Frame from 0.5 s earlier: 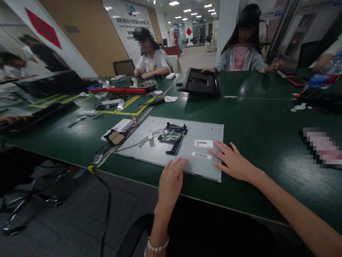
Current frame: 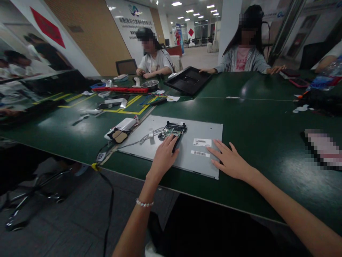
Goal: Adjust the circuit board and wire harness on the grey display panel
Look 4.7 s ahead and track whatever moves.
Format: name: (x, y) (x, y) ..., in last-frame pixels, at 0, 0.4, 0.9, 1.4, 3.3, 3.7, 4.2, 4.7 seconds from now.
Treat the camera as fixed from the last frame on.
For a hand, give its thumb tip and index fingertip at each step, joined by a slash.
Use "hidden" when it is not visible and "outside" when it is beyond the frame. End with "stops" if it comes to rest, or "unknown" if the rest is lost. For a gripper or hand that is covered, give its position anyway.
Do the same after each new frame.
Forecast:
grey display panel: (179, 145) (179, 145) (179, 145) (179, 145) (189, 149) (200, 151) (210, 154) (215, 155)
circuit board in black bracket with wires: (172, 133) (169, 129) (165, 125) (215, 131) stops
long white tape strip: (151, 135) (151, 135) (151, 135) (147, 126) (170, 113) stops
left hand: (177, 149)/(178, 138) (174, 143)/(175, 132) (169, 135)/(170, 126) (144, 126)/(145, 126) (150, 126)/(149, 125) (155, 127)/(154, 125) (159, 124)/(161, 125) (159, 124)/(164, 126)

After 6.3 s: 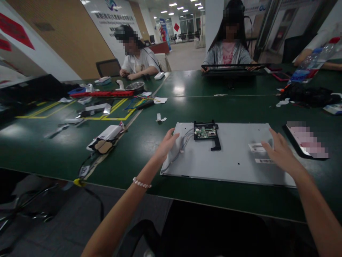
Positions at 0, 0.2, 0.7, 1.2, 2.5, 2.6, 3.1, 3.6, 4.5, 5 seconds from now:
circuit board in black bracket with wires: (205, 133) (205, 133) (205, 133) (205, 133) (216, 140) (216, 140) (220, 142) stops
left hand: (178, 133)/(177, 128) (175, 123)/(173, 118) (180, 127)/(178, 121) (185, 131)/(183, 122) (205, 152)/(209, 125) (205, 150)/(208, 125) (207, 151)/(209, 127) (209, 154)/(211, 128) (159, 121)/(162, 123) (159, 121)/(161, 121)
right hand: (263, 141)/(269, 129) (259, 146)/(266, 134) (254, 148)/(259, 136) (256, 150)/(262, 138) (242, 137)/(241, 129) (242, 137)/(241, 129) (242, 136)/(241, 129) (226, 145)/(222, 129) stops

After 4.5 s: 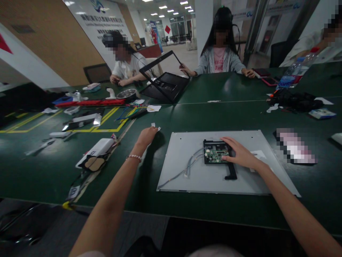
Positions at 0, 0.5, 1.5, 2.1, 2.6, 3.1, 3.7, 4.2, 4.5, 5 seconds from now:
long white tape strip: (153, 125) hidden hidden hidden (189, 139) (186, 139) (186, 141) (186, 142) (186, 142) (187, 145)
short white tape piece: (159, 128) (159, 126) (159, 125) (176, 134) (194, 143) (194, 144) (207, 142) (218, 139) (217, 139) (220, 140)
left hand: (155, 133)/(157, 133) (154, 132)/(157, 132) (156, 131)/(159, 131) (189, 143)/(190, 143) (190, 147)/(192, 147) (189, 149)/(191, 150) (193, 150)/(193, 145) (212, 165)/(218, 154) (211, 164)/(217, 154) (188, 139)/(191, 133)
right hand: (223, 157)/(220, 138) (223, 157)/(220, 139) (223, 157)/(220, 139) (223, 157)/(220, 138) (224, 158)/(222, 136) (202, 152)/(197, 147) (217, 137)/(213, 137) (222, 142)/(218, 143) (221, 142)/(218, 142) (226, 140)/(222, 138)

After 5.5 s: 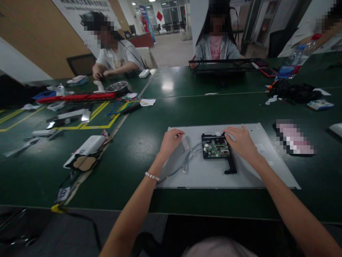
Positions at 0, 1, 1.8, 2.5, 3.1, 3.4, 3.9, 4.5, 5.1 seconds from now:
grey display panel: (221, 155) (221, 155) (221, 155) (221, 155) (221, 155) (221, 155) (218, 155) (204, 156) (192, 155)
long white tape strip: (185, 143) (190, 154) (191, 154) (188, 151) (194, 159) (190, 154) stops
left hand: (181, 135)/(185, 134) (186, 147)/(188, 147) (189, 149)/(194, 149) (191, 163)/(196, 156) (193, 160)/(193, 151) (194, 160)/(195, 154) (267, 194)/(266, 180) (271, 196)/(269, 174) (250, 197)/(249, 174)
right hand: (227, 135)/(222, 133) (205, 160)/(194, 154) (199, 161)/(195, 164) (198, 173)/(194, 166) (205, 187)/(198, 168) (263, 149)/(261, 141) (269, 149)/(267, 141) (257, 154)/(253, 147) (240, 169)/(231, 153)

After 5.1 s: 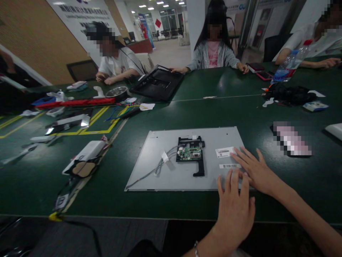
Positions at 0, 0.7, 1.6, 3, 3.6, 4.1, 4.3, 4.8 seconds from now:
grey display panel: (192, 158) (170, 157) (159, 158) stops
circuit board in black bracket with wires: (189, 152) (189, 152) (157, 151) (148, 141) stops
long white tape strip: (165, 157) (165, 157) (165, 157) (127, 147) (139, 133) (146, 124) stops
short white tape piece: (194, 137) (194, 137) (194, 137) hidden hidden hidden (155, 124) (156, 127)
left hand: (250, 200)/(248, 177) (216, 186)/(211, 170) (167, 158)/(165, 148) (125, 149)/(128, 149) unknown
right hand: (239, 171)/(231, 155) (211, 168)/(206, 154) (196, 168)/(194, 155) stops

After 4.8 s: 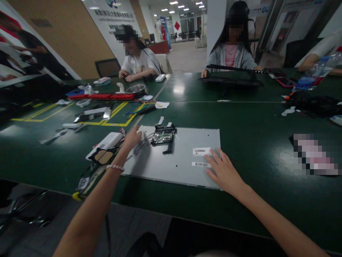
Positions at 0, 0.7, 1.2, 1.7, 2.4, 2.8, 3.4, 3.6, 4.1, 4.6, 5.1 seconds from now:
grey display panel: (173, 154) (177, 159) (188, 164) (206, 168) (227, 166) (230, 166) stops
circuit board in black bracket with wires: (163, 136) (163, 136) (163, 136) (163, 136) (163, 136) (163, 136) (212, 146) (212, 146) (222, 155) (225, 157) (225, 157)
left hand: (142, 132)/(141, 127) (131, 141)/(132, 137) (138, 145)/(138, 140) (153, 147)/(153, 143) (175, 153)/(174, 144) (184, 159)/(182, 147) (188, 160)/(185, 148) (188, 160)/(184, 148) (187, 160)/(184, 148) (196, 164)/(193, 148) (213, 169)/(216, 140)
right hand: (207, 170)/(205, 156) (225, 159)/(223, 145) (247, 158)/(245, 149) (268, 160)/(263, 152) (281, 161)/(285, 150) (245, 159)/(247, 133) (218, 155)/(216, 129) (217, 155)/(213, 128) (230, 164)/(227, 134) (233, 167)/(232, 138) (233, 167)/(232, 141)

